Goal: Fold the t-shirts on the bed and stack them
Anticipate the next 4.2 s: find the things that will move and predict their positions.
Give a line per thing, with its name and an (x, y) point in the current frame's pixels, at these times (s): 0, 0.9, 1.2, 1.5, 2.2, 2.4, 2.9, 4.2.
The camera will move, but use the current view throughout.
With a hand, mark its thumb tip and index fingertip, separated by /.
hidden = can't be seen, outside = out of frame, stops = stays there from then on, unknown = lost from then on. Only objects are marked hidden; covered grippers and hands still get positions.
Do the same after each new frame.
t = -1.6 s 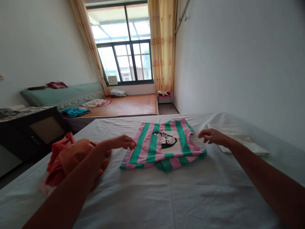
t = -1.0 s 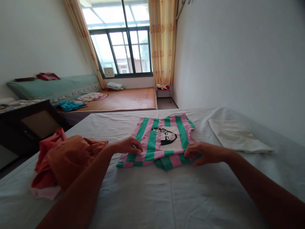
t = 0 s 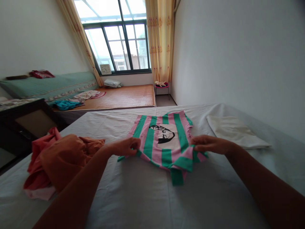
pink and green striped t-shirt: (162, 140) (163, 133) (163, 132) (162, 132) (166, 144) (166, 142) stops
right hand: (195, 149)/(192, 151) (199, 146)/(195, 146) (198, 145)/(197, 144) (201, 154)/(195, 149) (186, 146)/(185, 147) (182, 147)/(179, 142) (190, 141)/(188, 137) (189, 130)/(188, 128)

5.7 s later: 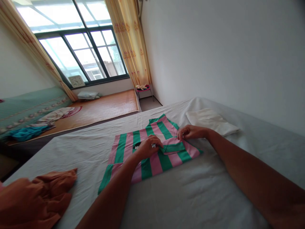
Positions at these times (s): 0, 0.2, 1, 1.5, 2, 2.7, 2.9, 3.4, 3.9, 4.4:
pink and green striped t-shirt: (150, 149) (152, 151) (151, 152) (151, 153) (152, 153) (148, 152) (148, 152) (149, 151) (146, 153) (149, 158)
left hand: (158, 147)/(163, 148) (156, 144)/(162, 146) (154, 147)/(160, 149) (160, 146)/(164, 145) (162, 150)/(163, 149) (145, 141)/(143, 135) (124, 140)/(124, 135) (118, 138)/(119, 135) (112, 148)/(117, 144) (113, 162)/(117, 159)
right hand: (183, 137)/(182, 139) (182, 130)/(178, 132) (177, 133)/(174, 133) (185, 141)/(180, 145) (173, 140)/(173, 140) (165, 145)/(160, 140) (165, 143)/(162, 139) (161, 116)/(162, 114) (168, 121)/(170, 119) (186, 154)/(175, 147)

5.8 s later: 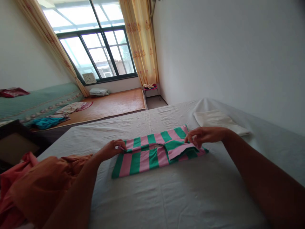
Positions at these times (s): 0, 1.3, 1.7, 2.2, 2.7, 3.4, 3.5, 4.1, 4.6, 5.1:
pink and green striped t-shirt: (155, 153) (155, 150) (157, 151) (157, 152) (157, 151) (159, 150) (160, 151) (154, 151) (158, 151) (182, 147)
left hand: (125, 151)/(127, 152) (172, 153)/(174, 154) (167, 139)/(164, 143) (169, 143)/(167, 142) (163, 141)/(161, 132) (168, 151)/(165, 139) (163, 151)/(161, 141) (122, 154)/(117, 148) (131, 152)/(125, 154) (186, 134)/(180, 134)
right hand: (196, 145)/(190, 146) (191, 148)/(185, 145) (193, 155)/(178, 142) (180, 131)/(182, 134) (186, 137)/(187, 135) (182, 144)/(181, 144) (182, 144)/(181, 144) (173, 149)/(169, 149) (191, 120)/(187, 121) (196, 118)/(193, 119)

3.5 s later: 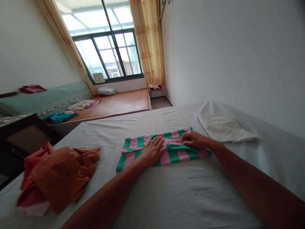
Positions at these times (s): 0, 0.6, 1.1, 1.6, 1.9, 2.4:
pink and green striped t-shirt: (162, 149) (156, 149) (160, 150) (183, 147) (186, 146) (179, 146)
left hand: (165, 149)/(164, 140) (126, 149)/(122, 143) (135, 148)/(129, 149) (188, 134)/(183, 134) (197, 128)/(194, 132) (177, 148)/(175, 137)
right hand: (184, 144)/(183, 144) (174, 148)/(170, 148) (194, 121)/(190, 121) (199, 119)/(196, 120) (200, 118)/(197, 120) (176, 141)/(173, 134)

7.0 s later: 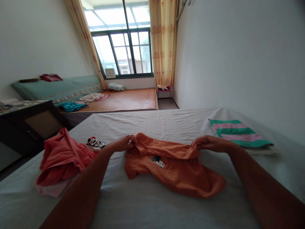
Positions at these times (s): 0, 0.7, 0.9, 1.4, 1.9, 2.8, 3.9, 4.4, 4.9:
orange cartoon print t-shirt: (172, 165) (165, 142) (165, 143) (163, 138) (162, 138) stops
left hand: (133, 146)/(137, 146) (138, 124)/(137, 122) (136, 158)/(138, 157) (131, 152)/(132, 154) (136, 143)/(136, 147) (133, 152)/(136, 144) (133, 146)/(136, 139) (152, 160)/(157, 150) (134, 138)/(134, 136)
right hand: (198, 148)/(194, 148) (193, 126)/(192, 124) (198, 151)/(194, 148) (204, 145)/(201, 145) (197, 133)/(194, 135) (192, 137)/(189, 137) (189, 134)/(185, 131) (178, 143)/(177, 134) (187, 139)/(185, 132)

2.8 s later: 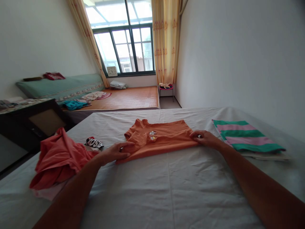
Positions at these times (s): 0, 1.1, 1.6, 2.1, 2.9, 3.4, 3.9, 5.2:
left hand: (130, 155)/(135, 145) (132, 148)/(135, 140) (151, 163)/(157, 152) (132, 139)/(133, 137) (131, 146)/(133, 138) (125, 147)/(131, 149) (133, 141)/(136, 142) (127, 141)/(133, 138)
right hand: (194, 139)/(191, 139) (190, 136)/(187, 133) (179, 145)/(178, 135) (188, 141)/(187, 133) (147, 136)/(143, 137) (152, 131)/(148, 132) (150, 139)/(146, 135) (149, 135)/(142, 134)

